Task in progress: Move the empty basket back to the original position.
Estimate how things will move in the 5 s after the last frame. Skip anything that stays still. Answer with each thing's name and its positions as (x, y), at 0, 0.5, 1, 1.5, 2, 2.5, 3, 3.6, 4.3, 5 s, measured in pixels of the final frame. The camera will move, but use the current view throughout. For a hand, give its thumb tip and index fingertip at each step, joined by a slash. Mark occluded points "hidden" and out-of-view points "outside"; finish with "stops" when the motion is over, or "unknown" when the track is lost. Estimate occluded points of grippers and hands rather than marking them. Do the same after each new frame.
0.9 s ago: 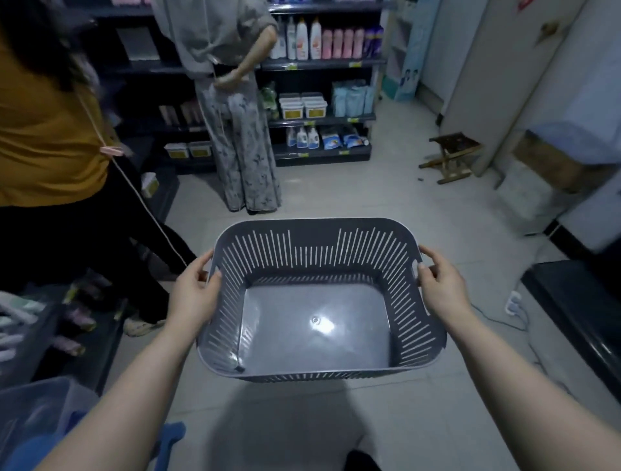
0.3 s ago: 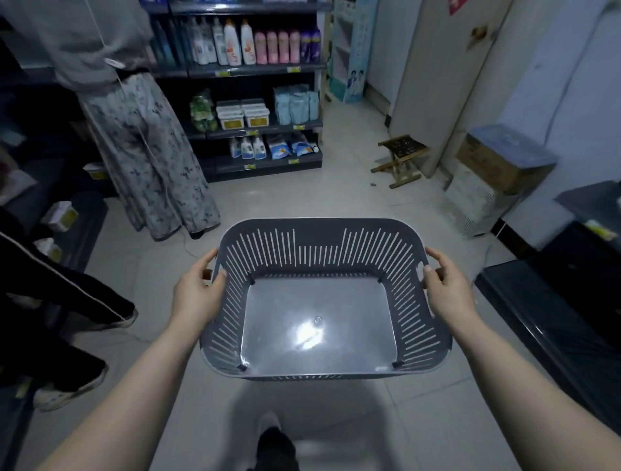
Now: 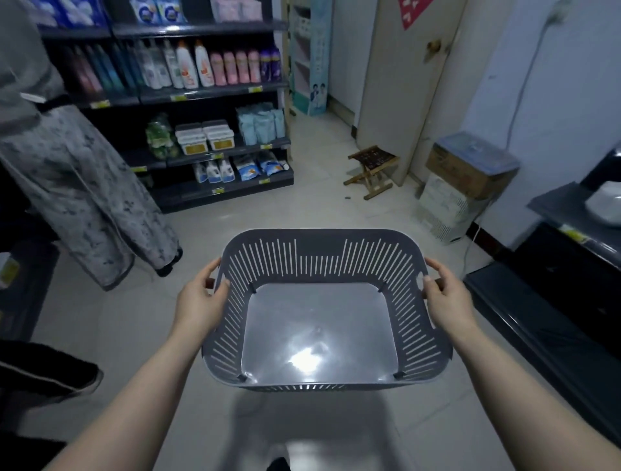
gray slotted plastic basket: (323, 311) (361, 249) (423, 211) (433, 182) (422, 146) (433, 133) (458, 112) (461, 104) (477, 110) (489, 116)
left hand: (228, 276)/(222, 255) (291, 208)/(289, 191) (355, 179)/(353, 163) (374, 153)/(371, 139) (375, 119)/(375, 107) (391, 109)/(391, 98) (421, 93)/(420, 83) (434, 85)/(436, 81) (457, 91)/(461, 89) (469, 98)/(469, 100)
right hand: (425, 273)/(422, 255) (458, 240)/(459, 227) (514, 196)/(512, 186) (513, 171)/(512, 163) (491, 142)/(492, 134) (493, 128)/(496, 121) (508, 108)/(512, 104) (509, 103)/(514, 101) (519, 118)/(526, 116) (526, 124)/(532, 123)

